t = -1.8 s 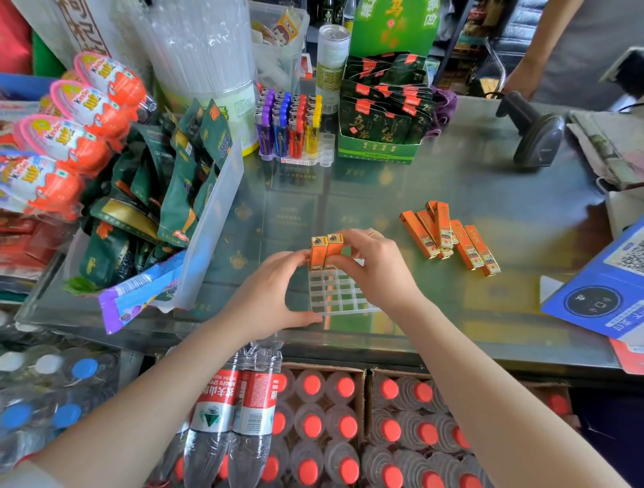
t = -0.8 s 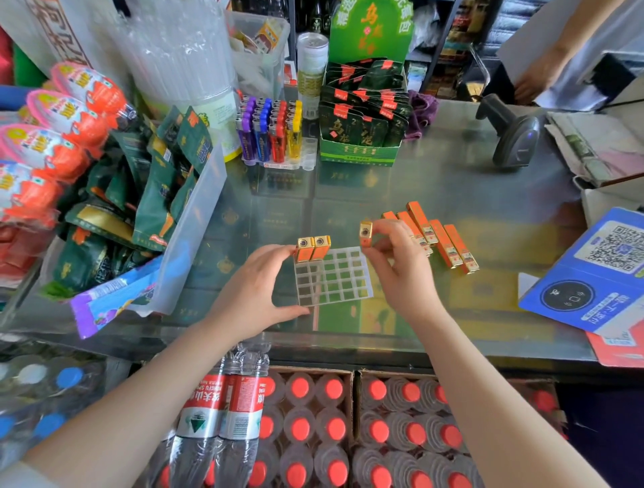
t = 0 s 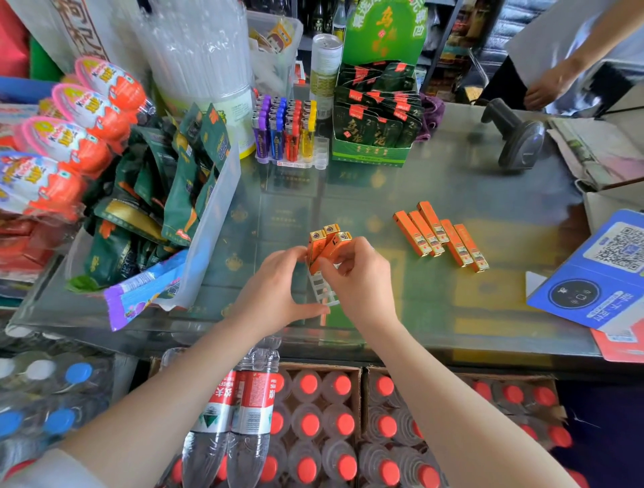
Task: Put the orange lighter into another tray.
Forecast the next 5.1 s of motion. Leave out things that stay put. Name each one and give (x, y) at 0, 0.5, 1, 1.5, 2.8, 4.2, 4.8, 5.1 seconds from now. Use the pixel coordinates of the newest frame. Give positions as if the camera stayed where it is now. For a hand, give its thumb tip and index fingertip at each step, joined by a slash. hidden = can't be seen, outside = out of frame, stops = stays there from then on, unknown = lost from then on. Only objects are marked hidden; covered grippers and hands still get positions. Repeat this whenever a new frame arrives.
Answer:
clear plastic grid tray: (326, 287) (345, 274) (349, 274) (340, 279) (323, 288) (355, 277) (303, 275) (303, 278)
orange boxed lighter: (331, 251) (318, 254) (268, 251) stops
orange boxed lighter: (412, 232) (412, 232) (407, 223) (375, 233) (327, 247) (283, 248) stops
orange boxed lighter: (426, 232) (426, 232) (426, 232) (426, 232) (426, 232) (421, 226) (312, 214) (307, 213)
orange boxed lighter: (434, 221) (434, 221) (434, 221) (434, 221) (434, 221) (432, 219) (316, 201) (317, 207)
orange boxed lighter: (456, 244) (456, 244) (456, 244) (456, 244) (456, 244) (449, 224) (331, 198) (326, 214)
orange boxed lighter: (471, 248) (471, 248) (471, 248) (471, 248) (471, 248) (457, 222) (346, 201) (346, 212)
left hand: (330, 308)/(313, 250) (329, 307)/(315, 253) (327, 298)/(320, 238) (316, 305)/(311, 246) (316, 310)/(306, 250) (331, 301)/(328, 241) (280, 303)/(272, 248) (281, 306)/(272, 250)
right hand: (319, 259)/(335, 257) (313, 264)/(330, 258) (413, 231)/(416, 219) (371, 238)/(372, 229) (318, 258)/(332, 245) (413, 240)/(439, 222) (317, 229)/(328, 217) (322, 225)/(329, 213)

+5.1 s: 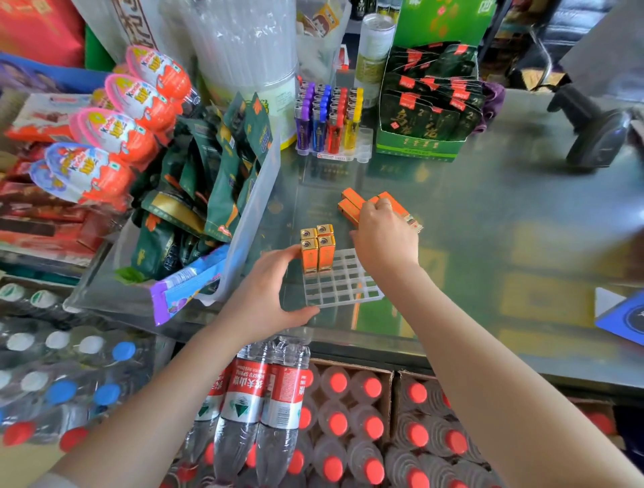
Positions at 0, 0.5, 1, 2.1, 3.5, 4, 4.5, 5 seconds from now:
orange boxed lighter: (349, 210) (361, 245) (331, 285) (310, 266) stops
orange boxed lighter: (355, 199) (355, 199) (355, 199) (364, 205) (334, 259) (329, 264) stops
orange boxed lighter: (374, 202) (374, 202) (374, 202) (374, 202) (374, 202) (374, 202) (377, 209) (373, 245)
right hand: (362, 224)/(371, 211) (366, 252)/(370, 239) (326, 279)/(327, 275) (380, 217)/(377, 209) (326, 259)/(345, 254) (383, 235)/(377, 222) (377, 216)/(390, 203) (372, 248)/(371, 231)

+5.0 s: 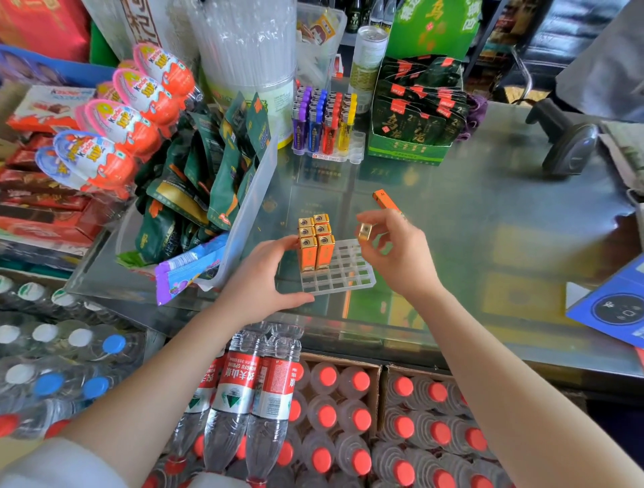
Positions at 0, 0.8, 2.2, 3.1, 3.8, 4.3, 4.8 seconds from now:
clear plastic grid tray: (338, 268) (322, 276) (340, 267) (330, 265) (322, 270) (320, 261) (329, 233)
orange boxed lighter: (365, 232) (329, 275) (312, 255) stops
orange boxed lighter: (387, 203) (387, 203) (386, 206) (346, 248) (325, 251) (320, 241) (317, 224)
left hand: (314, 296)/(305, 236) (318, 297)/(307, 239) (315, 294)/(307, 239) (313, 290)/(298, 235) (313, 286)/(298, 230) (313, 270)/(304, 224) (313, 252)/(306, 208)
right hand: (363, 241)/(363, 225) (326, 267)/(332, 256) (386, 212)/(385, 202) (342, 252)/(348, 226) (319, 260)/(329, 247) (316, 248)/(329, 238) (337, 257)/(340, 238)

